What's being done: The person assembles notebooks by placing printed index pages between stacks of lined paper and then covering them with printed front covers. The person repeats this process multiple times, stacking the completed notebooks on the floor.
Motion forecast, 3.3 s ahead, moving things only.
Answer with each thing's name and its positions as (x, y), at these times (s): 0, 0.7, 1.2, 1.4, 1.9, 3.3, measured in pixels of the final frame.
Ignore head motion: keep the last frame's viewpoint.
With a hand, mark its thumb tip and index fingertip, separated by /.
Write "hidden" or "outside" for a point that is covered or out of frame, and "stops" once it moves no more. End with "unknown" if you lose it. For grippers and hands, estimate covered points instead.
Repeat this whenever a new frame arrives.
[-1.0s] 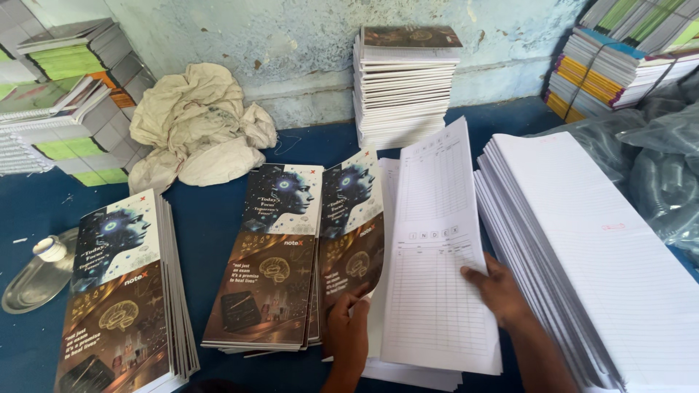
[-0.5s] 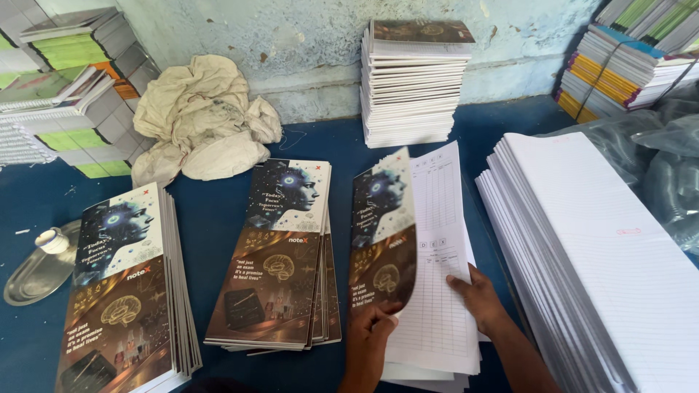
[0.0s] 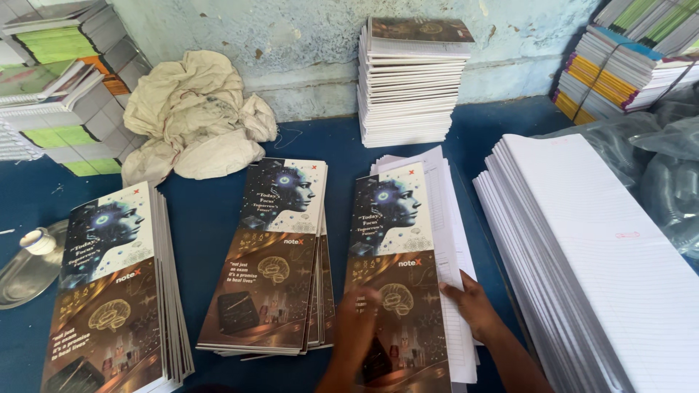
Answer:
printed noteX notebook cover: (394, 267) (396, 252) (398, 243) (398, 242) (403, 239) (402, 251)
white paper bundle with index page: (446, 260) (448, 249) (448, 241) (449, 240) hidden hidden
left hand: (376, 297)/(374, 302) (339, 260)/(351, 260) (341, 249)/(352, 249) (342, 248)/(354, 246) (347, 247)/(359, 247) (361, 259)/(367, 262)
right hand: (441, 285)/(442, 274) (441, 283)/(434, 270) (441, 281)/(433, 265) (442, 281)/(436, 263) (440, 285)/(433, 270) (435, 304)/(429, 293)

